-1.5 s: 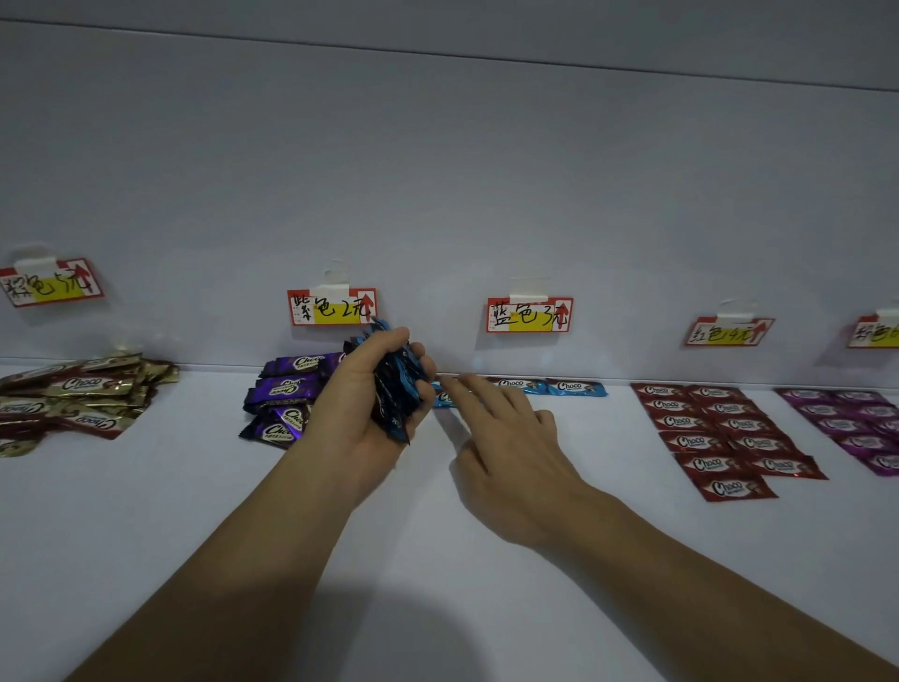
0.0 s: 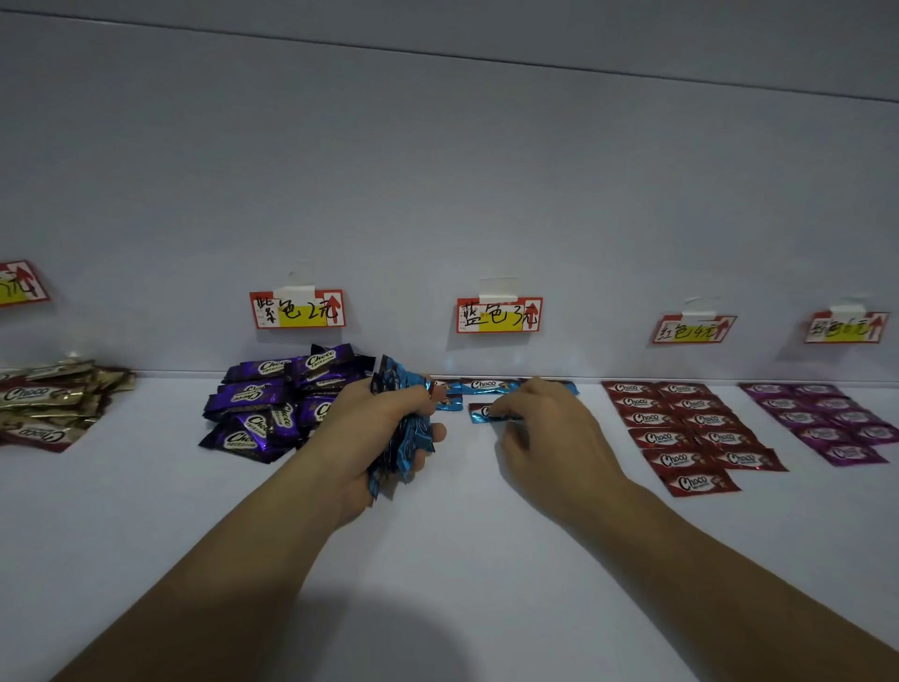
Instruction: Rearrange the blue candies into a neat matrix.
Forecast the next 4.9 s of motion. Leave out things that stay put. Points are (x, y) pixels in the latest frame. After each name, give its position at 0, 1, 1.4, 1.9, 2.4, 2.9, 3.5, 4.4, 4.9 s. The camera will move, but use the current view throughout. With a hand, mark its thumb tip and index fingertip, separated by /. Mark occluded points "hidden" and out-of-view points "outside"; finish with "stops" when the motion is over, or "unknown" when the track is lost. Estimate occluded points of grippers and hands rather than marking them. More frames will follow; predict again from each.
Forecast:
bunch of blue candies: (400, 426) (403, 428) (378, 396) (358, 383) (381, 396) (433, 433) (428, 437) (437, 431) (433, 427)
blue Choco candy: hidden hidden hidden hidden hidden (476, 409) (585, 383) (551, 404) (549, 404)
left hand: (435, 405)/(434, 391) (439, 412)/(435, 398) (407, 358)/(409, 365) (374, 331)/(377, 336) (407, 351)/(410, 362) (484, 380)/(481, 396) (464, 410)/(481, 408) (464, 390)/(480, 393) (467, 393)/(459, 384)
right hand: (506, 417)/(484, 401) (497, 424)/(477, 385) (438, 433)/(423, 395) (439, 437)/(426, 409) (519, 384)/(501, 366) (479, 411)/(479, 361) (562, 386)/(555, 349) (568, 398)/(545, 397) (537, 386)/(531, 370)

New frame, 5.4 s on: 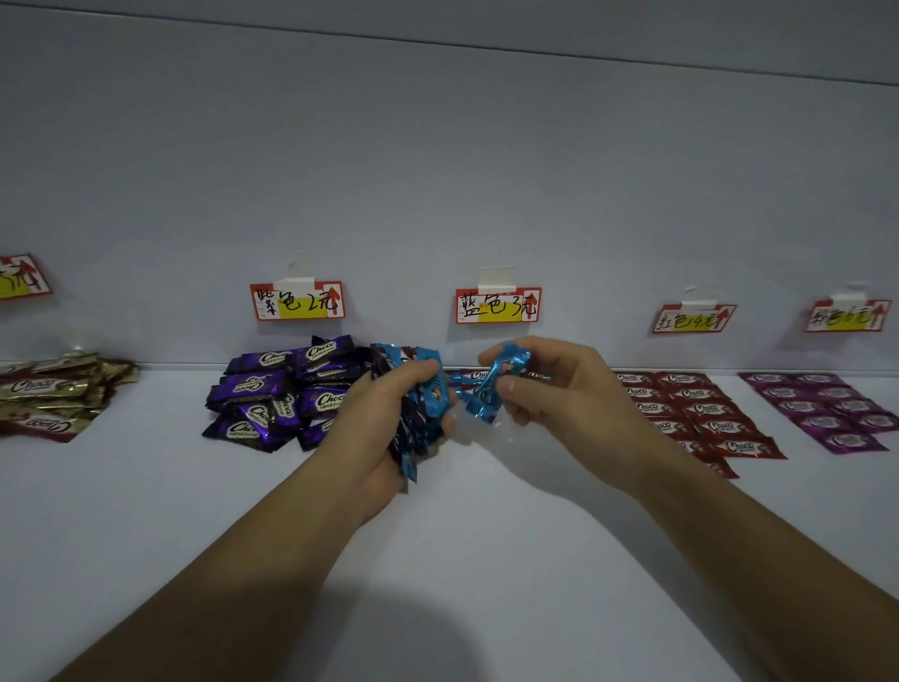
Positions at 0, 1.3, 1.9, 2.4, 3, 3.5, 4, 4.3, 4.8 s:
bunch of blue candies: (416, 408) (347, 370) (351, 376) (405, 395) (364, 378) (432, 416) (442, 434) (443, 434) (438, 403)
blue Choco candy: (494, 381) (424, 409) stops
blue Choco candy: hidden hidden hidden hidden (496, 365) (500, 414) (494, 413) stops
left hand: (442, 365)/(446, 373) (366, 315)/(371, 322) (369, 321)/(376, 328) (405, 345)/(426, 357) (399, 357)/(404, 359) (441, 437)/(437, 392) (449, 454)/(446, 398) (447, 455)/(446, 403) (450, 425)/(460, 391)
right hand: (501, 385)/(483, 358) (459, 443)/(424, 409) (455, 444)/(420, 405) (418, 446)/(424, 424) (512, 354)/(505, 325) (503, 415)/(488, 414) (504, 409)/(485, 412) (491, 406)/(478, 399) (513, 388)/(498, 370)

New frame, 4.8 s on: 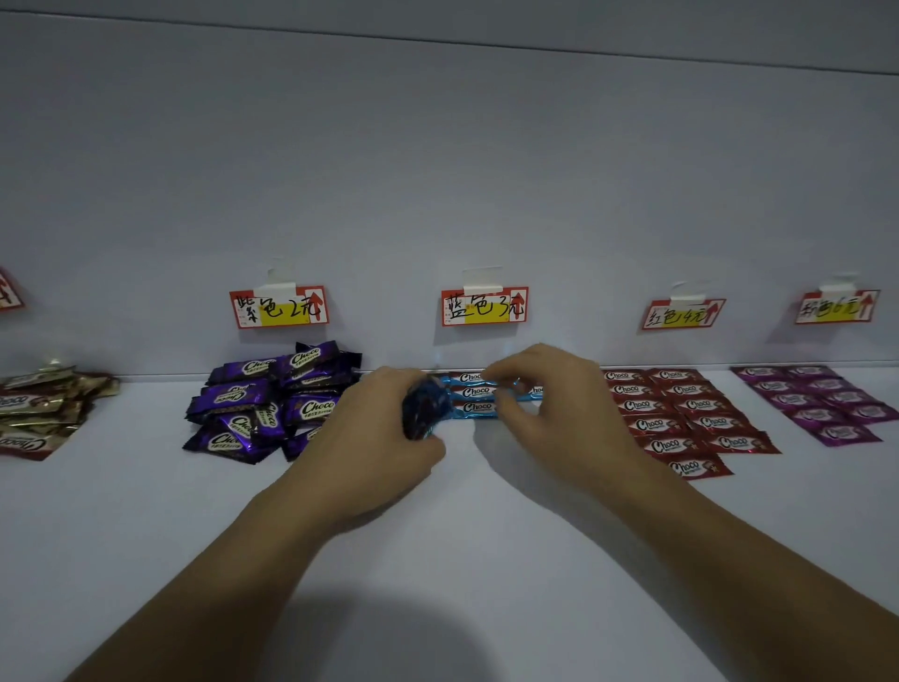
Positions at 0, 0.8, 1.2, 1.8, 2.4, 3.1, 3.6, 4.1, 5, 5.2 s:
bunch of blue candies: (424, 408) (408, 419) (450, 405) (504, 442) (503, 444) (451, 396) (436, 416) (363, 380) (328, 368) (329, 372)
blue Choco candy: hidden (481, 387) (540, 354) (543, 411) (534, 411) (548, 409) stops
blue Choco candy: hidden hidden hidden hidden hidden hidden (474, 403) (504, 388) (405, 434) (407, 434)
left hand: (438, 429)/(447, 394) (448, 369)/(450, 386) (460, 420)/(452, 363) (512, 443)/(506, 392) (512, 444)/(508, 391) (495, 410)/(477, 381) (491, 389)/(480, 395) (418, 339)/(405, 364) (348, 330)/(354, 318) (347, 326)/(348, 325)
right hand: (501, 390)/(486, 372) (493, 401)/(499, 382) (549, 356)/(536, 339) (553, 415)/(537, 409) (546, 404)/(528, 401) (533, 359)/(520, 351) (495, 387)/(482, 369) (506, 392)/(496, 357) (431, 467)/(406, 433) (433, 466)/(408, 429)

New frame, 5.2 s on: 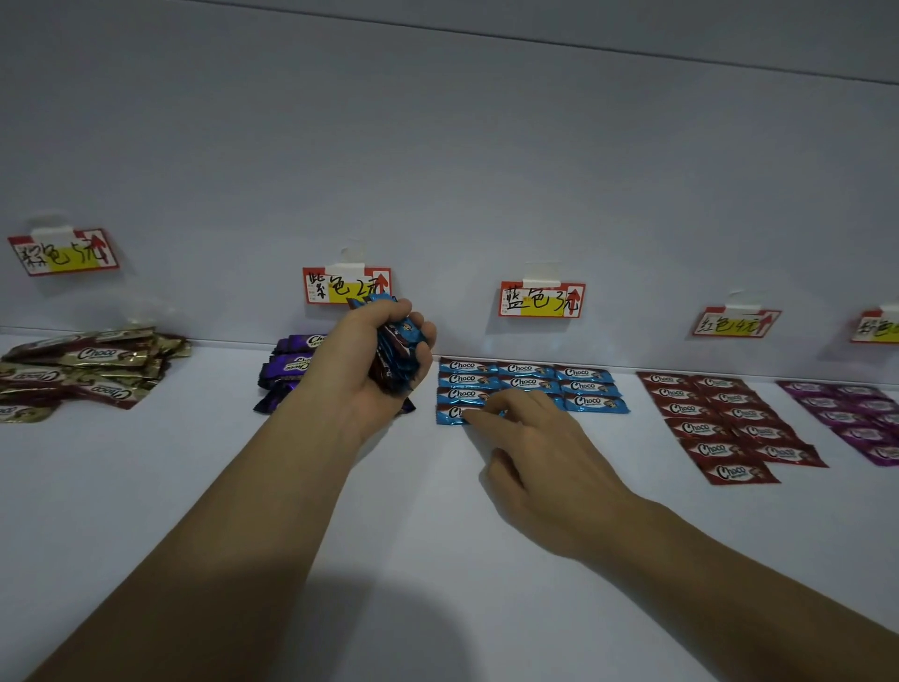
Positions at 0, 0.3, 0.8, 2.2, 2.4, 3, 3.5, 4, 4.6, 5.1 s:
bunch of blue candies: (396, 350) (411, 357) (459, 382) (467, 416) (466, 416) (543, 424) (519, 389) (523, 384) (553, 444) (550, 439)
blue Choco candy: hidden hidden (521, 384) (529, 419) (528, 418) (548, 419) (569, 419) (569, 419) hidden hidden
blue Choco candy: hidden hidden hidden hidden hidden (556, 401) (595, 364) (610, 435) (596, 423) (595, 421)
left hand: (417, 308)/(417, 307) (446, 318)/(439, 330) (533, 373)/(512, 383) (488, 424)/(494, 403) (488, 425)/(494, 401) (569, 459)/(592, 410) (560, 411)/(564, 391) (552, 391)/(555, 374) (560, 458)/(565, 406) (558, 452)/(565, 404)
right hand: (488, 447)/(463, 411) (488, 426)/(471, 388) (531, 387)/(535, 337) (535, 431)/(520, 420) (536, 430)/(520, 418) (570, 392)/(562, 389) (619, 365)/(616, 350) (616, 416)/(626, 409) (609, 420)/(591, 415) (607, 406)/(595, 400)

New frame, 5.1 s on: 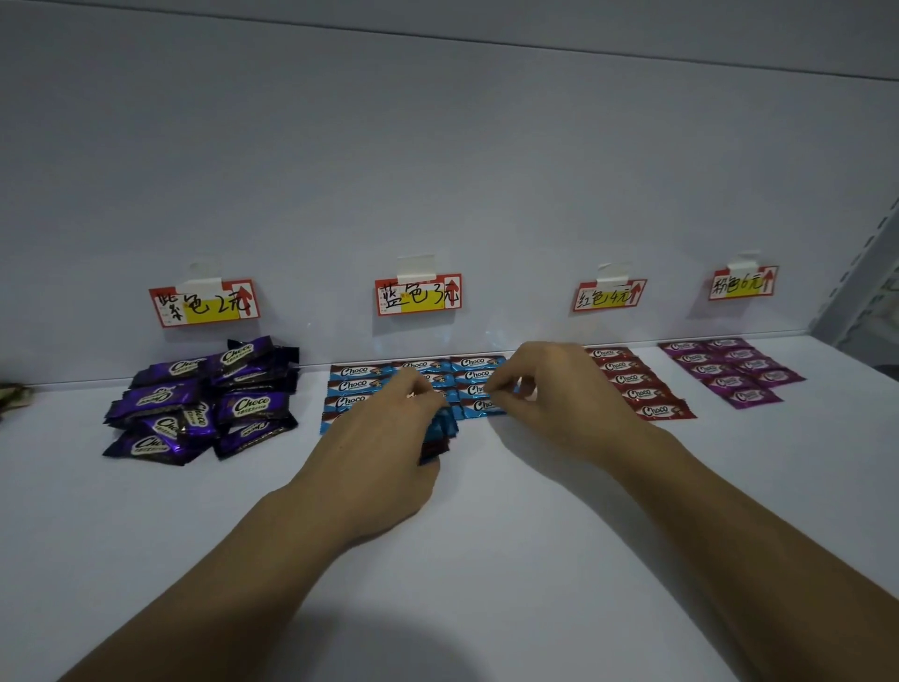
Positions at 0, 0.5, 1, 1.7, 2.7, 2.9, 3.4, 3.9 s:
bunch of blue candies: (438, 433) (397, 415) (378, 411) (275, 373) (281, 378) (322, 387) (371, 415) (364, 422)
blue Choco candy: hidden (438, 393) (438, 398) (372, 450) (359, 441) (374, 440) stops
blue Choco candy: hidden hidden hidden hidden hidden hidden (379, 417) (417, 419)
left hand: (445, 446)/(451, 396) (440, 418)/(450, 379) (415, 404)/(424, 375) (297, 329)/(306, 317) (300, 328)/(300, 335) (325, 340)/(331, 346) (380, 323)/(385, 347) (400, 361)/(393, 358)
right hand: (493, 391)/(483, 387) (448, 398)/(441, 379) (457, 384)/(449, 361) (397, 461)/(374, 451) (374, 472)/(343, 438) (361, 440)/(360, 406) (404, 408)/(389, 386) (420, 394)/(415, 370)

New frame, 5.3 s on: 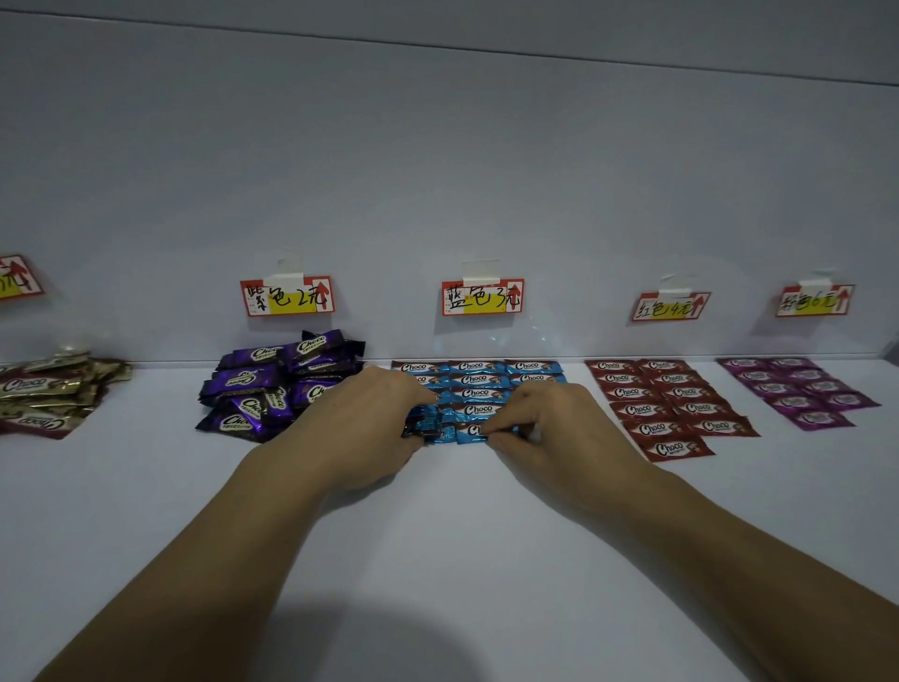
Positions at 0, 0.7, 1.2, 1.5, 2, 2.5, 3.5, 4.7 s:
bunch of blue candies: (421, 422) (445, 398) (457, 401) (456, 402) (447, 393) (467, 404) (498, 443) (351, 378)
blue Choco candy: hidden hidden (495, 380) (499, 380) (508, 397) (584, 404) (552, 430) (527, 424)
left hand: (434, 427)/(442, 396) (481, 413)/(477, 305) (491, 403)/(497, 346) (506, 410)/(503, 355) (486, 377)/(482, 350) (488, 409)/(477, 387) (504, 443)/(510, 409) (391, 350)/(400, 342)
right hand: (489, 433)/(473, 429) (497, 378)/(492, 358) (517, 372)/(506, 345) (515, 391)/(499, 351) (519, 393)/(509, 385) (577, 400)/(576, 391) (556, 432)/(546, 425) (444, 345)/(429, 327)

